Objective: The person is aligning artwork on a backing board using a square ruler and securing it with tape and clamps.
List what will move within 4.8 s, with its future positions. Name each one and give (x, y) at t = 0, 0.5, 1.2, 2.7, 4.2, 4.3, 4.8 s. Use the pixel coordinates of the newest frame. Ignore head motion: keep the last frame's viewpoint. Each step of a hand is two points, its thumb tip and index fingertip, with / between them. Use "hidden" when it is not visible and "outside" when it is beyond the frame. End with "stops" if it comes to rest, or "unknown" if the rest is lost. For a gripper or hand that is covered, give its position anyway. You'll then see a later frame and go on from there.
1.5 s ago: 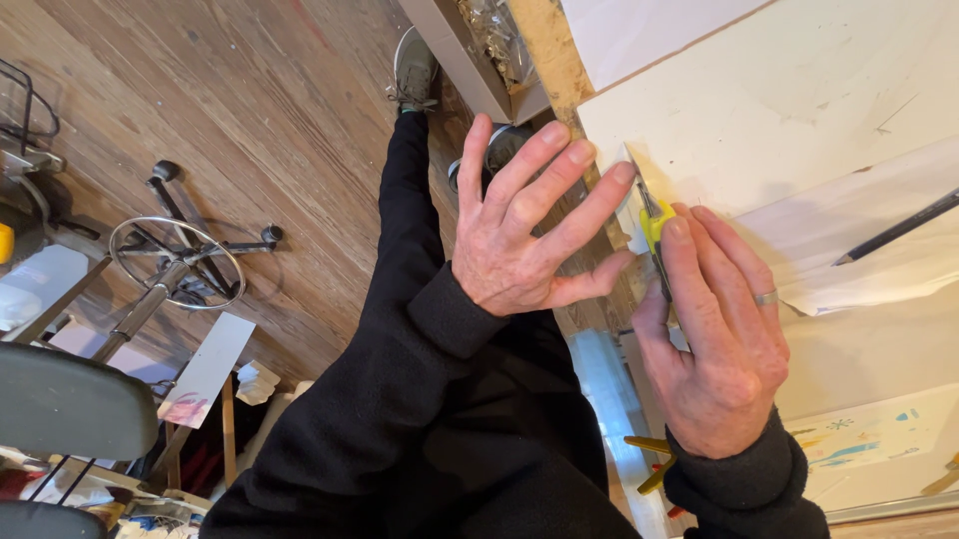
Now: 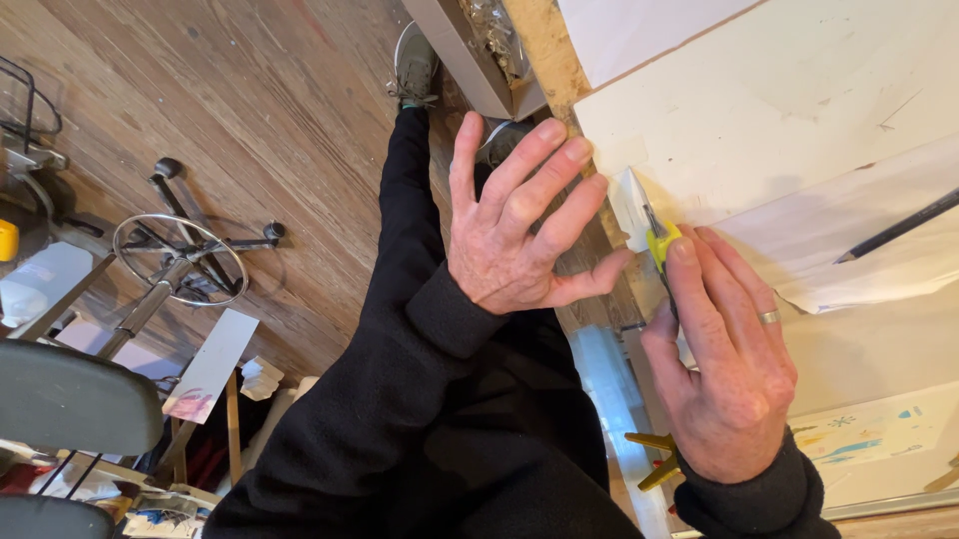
yellow and black utility knife: (664, 258) (723, 328) (591, 311) (581, 272) (588, 265) (597, 267) (597, 261)
left hand: (636, 245)/(607, 174) (611, 233)/(594, 164) (590, 232)/(618, 231) (565, 256)/(620, 223) (552, 211)/(633, 197) (581, 205)/(654, 204) (593, 211)/(658, 205)
right hand: (664, 318)/(672, 244) (693, 358)/(758, 297) (575, 316)/(635, 284) (560, 267)/(625, 240) (570, 259)/(633, 228) (584, 261)/(642, 229) (582, 252)/(643, 222)

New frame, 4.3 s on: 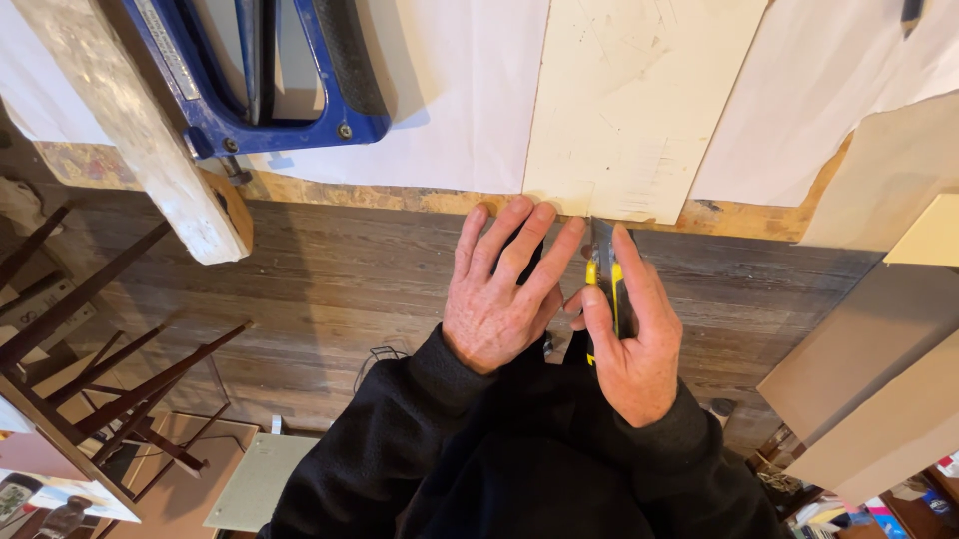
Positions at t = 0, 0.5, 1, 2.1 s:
left hand: (553, 259)/(586, 222) (560, 258)/(590, 220) (549, 258)/(583, 220) (549, 278)/(565, 229)
right hand: (592, 293)/(619, 232) (584, 289)/(615, 227) (583, 289)/(607, 230) (578, 300)/(595, 240)

